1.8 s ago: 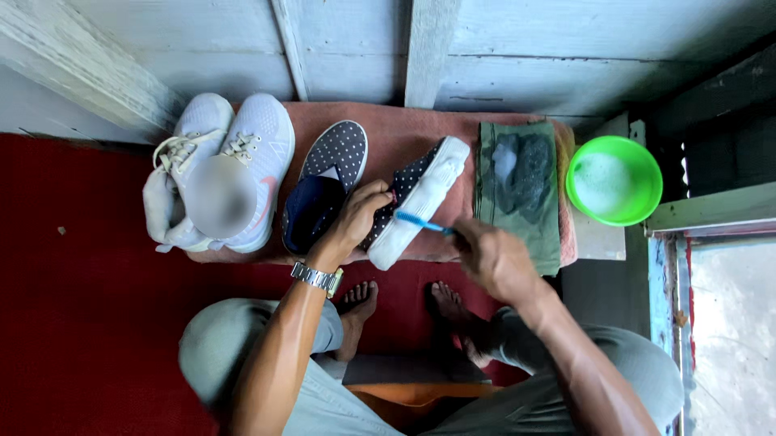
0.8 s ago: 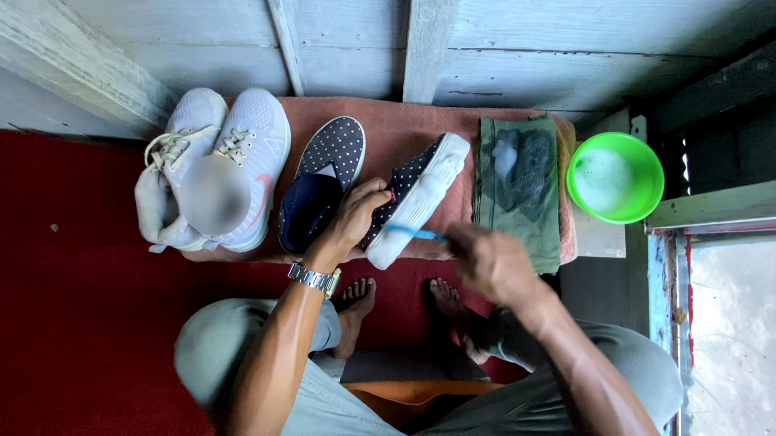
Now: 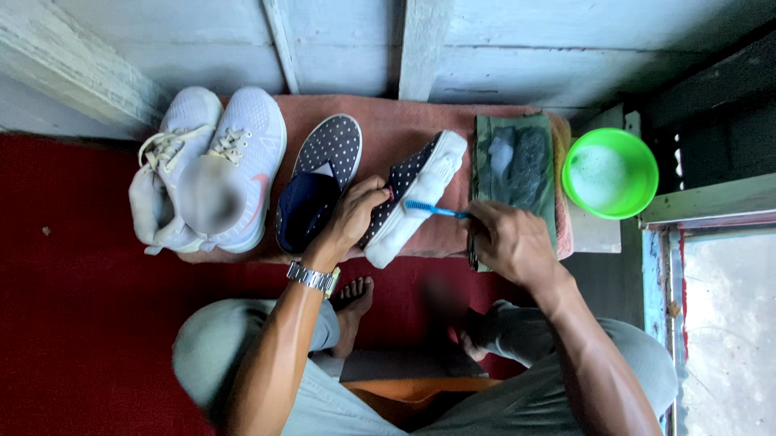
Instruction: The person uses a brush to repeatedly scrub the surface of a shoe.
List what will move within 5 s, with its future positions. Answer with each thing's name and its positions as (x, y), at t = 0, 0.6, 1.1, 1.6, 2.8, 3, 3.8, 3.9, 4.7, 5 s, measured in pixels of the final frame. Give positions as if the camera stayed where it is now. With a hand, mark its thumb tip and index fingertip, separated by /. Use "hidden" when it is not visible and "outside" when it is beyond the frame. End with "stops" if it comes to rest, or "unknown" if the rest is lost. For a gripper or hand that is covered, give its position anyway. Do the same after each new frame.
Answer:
blue toothbrush: (447, 212) (427, 228) (442, 221) (418, 244) (448, 226) (434, 244) (449, 226) (444, 230) stops
left hand: (389, 193)/(384, 204) (391, 189)/(385, 200) (390, 194)/(385, 206) (390, 194)/(385, 204) (399, 186)/(396, 197) (402, 188)/(400, 196) stops
right hand: (479, 231)/(470, 221) (465, 259)/(454, 239) (471, 243)/(461, 227) (453, 268)/(434, 245) (485, 242)/(473, 240) (475, 256)/(469, 254) (481, 237)/(473, 229) (481, 247)/(474, 241) (485, 260)/(476, 251) (490, 263)/(479, 247)

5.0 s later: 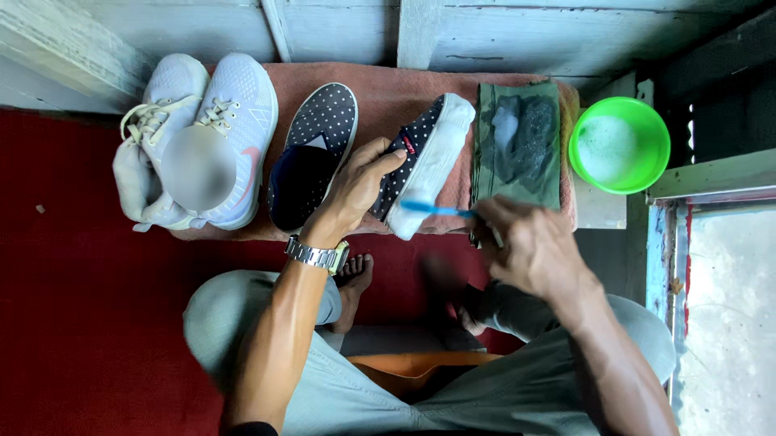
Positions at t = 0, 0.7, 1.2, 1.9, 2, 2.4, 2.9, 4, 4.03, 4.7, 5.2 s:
blue toothbrush: (445, 211) (442, 209) (424, 232) (422, 218) (432, 201) (430, 208) (440, 197) (452, 178) (444, 186) (449, 181) (465, 159)
left hand: (401, 156)/(402, 165) (399, 153)/(396, 166) (401, 154)/(402, 163) (391, 172)/(386, 183) (394, 173)/(388, 186) (394, 180)/(383, 189) (395, 178)/(382, 188) (393, 179)/(388, 187) (392, 179)/(388, 187) (389, 176)/(386, 182) (397, 172)/(395, 181)
right hand: (490, 239)/(480, 223) (472, 223)/(475, 222) (464, 267)/(466, 248) (446, 234)/(444, 237) (456, 219)/(461, 223) (456, 232)/(451, 227) (471, 212)/(458, 200) (482, 194)/(468, 184) (478, 200)/(463, 191) (477, 194)/(462, 192) (489, 178)/(481, 167)

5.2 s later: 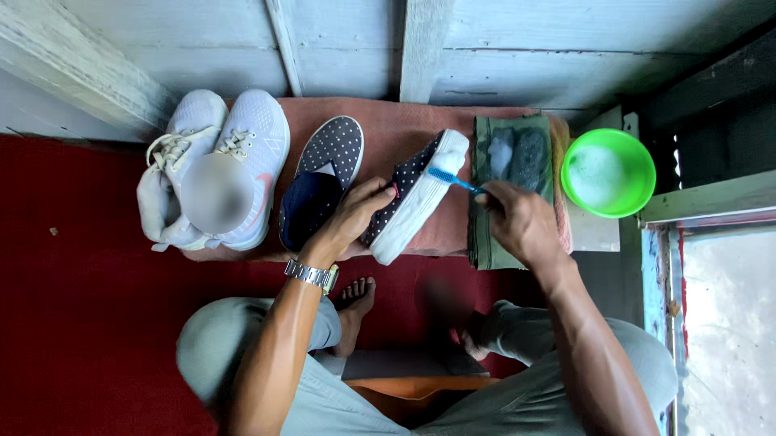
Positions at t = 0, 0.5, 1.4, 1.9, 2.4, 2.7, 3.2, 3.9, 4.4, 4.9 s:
navy polka-dot slip-on shoe: (415, 195) (415, 194) (409, 213) stops
blue toothbrush: (463, 184) (451, 204) (461, 193) (464, 190) (488, 172) (479, 176) (465, 191) (476, 175) (481, 172) (474, 183)
left hand: (400, 196)/(398, 204) (394, 193)/(391, 203) (387, 201)/(381, 212) (384, 206)/(378, 217) (386, 208)/(374, 219) (386, 205)/(377, 216) (385, 208)/(377, 219) (387, 206)/(380, 221) stops
right hand: (486, 202)/(478, 192) (482, 216)/(464, 212) (481, 209)/(481, 214) (490, 212)/(487, 210) (508, 199)/(505, 199) (495, 195)/(497, 194) (484, 200)/(483, 211) (493, 193)/(492, 194) (499, 191)/(492, 199) (489, 196)/(484, 200)

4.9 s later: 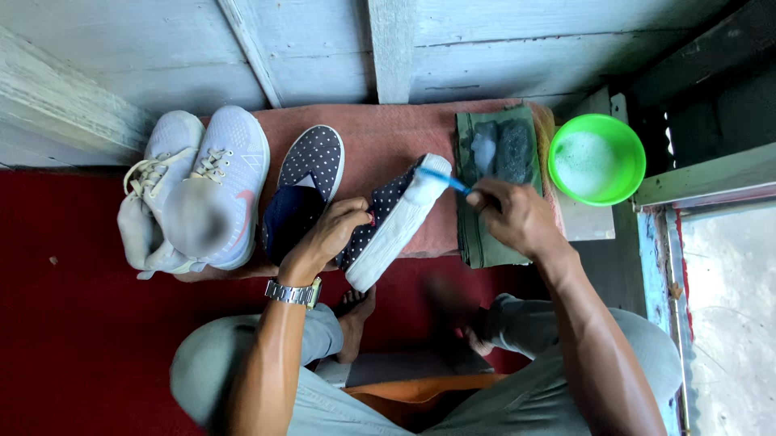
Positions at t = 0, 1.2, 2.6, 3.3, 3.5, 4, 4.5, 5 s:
blue toothbrush: (456, 184) (443, 210) (459, 179) (467, 175) (459, 177) (451, 189) stops
right hand: (472, 196)/(468, 201) (432, 239)/(429, 247) (471, 203)/(475, 200) (481, 191)/(485, 190) (476, 194)/(480, 197) (467, 204)/(469, 210) (469, 212)/(467, 215) (470, 211)/(473, 205)

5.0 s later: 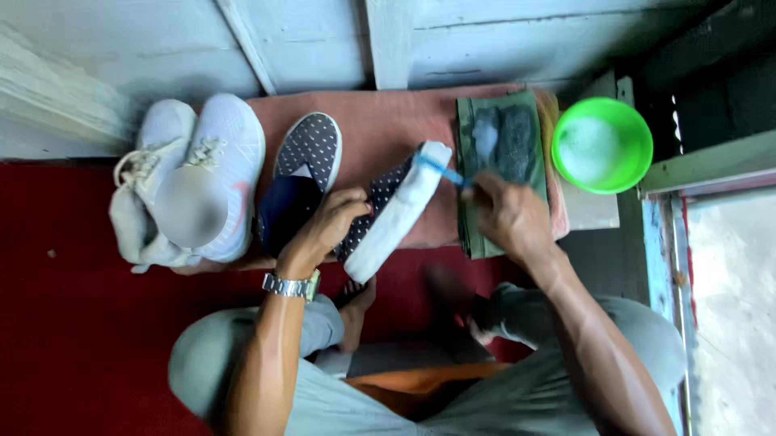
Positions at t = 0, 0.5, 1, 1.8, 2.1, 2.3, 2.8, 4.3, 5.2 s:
blue toothbrush: (451, 176) (431, 201) (455, 186) (426, 217) (428, 218) (450, 190) (435, 203) (459, 173) (465, 157)
right hand: (472, 196)/(475, 190) (462, 220)/(451, 211) (480, 211)/(481, 209) (462, 243)/(447, 225) (461, 244)/(449, 229) (479, 213)/(471, 210) (471, 227)/(457, 214) (485, 192)/(477, 194) (485, 172)/(476, 186)

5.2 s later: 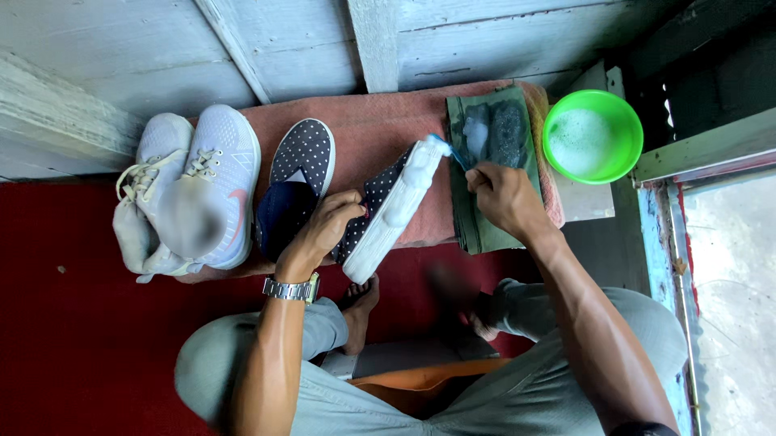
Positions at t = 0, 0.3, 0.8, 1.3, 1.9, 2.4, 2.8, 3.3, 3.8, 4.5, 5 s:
blue toothbrush: (457, 157) (456, 158) (443, 181) (441, 182) (449, 171) (426, 202) (453, 163) (439, 175) (424, 189) (427, 192) (430, 200)
left hand: (364, 206)/(357, 218) (368, 204)/(360, 216) (366, 210)/(358, 224) (366, 205)/(361, 216) (362, 205)/(362, 210) (361, 205)/(355, 216) (365, 198)/(368, 203) (367, 194)/(370, 201) (367, 196)/(359, 205) stops
right hand: (477, 170)/(469, 185) (473, 177)/(475, 175) (468, 191)/(470, 202) (464, 204)/(457, 207) (467, 194)/(469, 189) (455, 222)/(447, 217) (471, 184)/(471, 182) (460, 195)/(460, 190) (451, 207)/(448, 196) (451, 201)/(455, 214) (464, 215)/(456, 210)

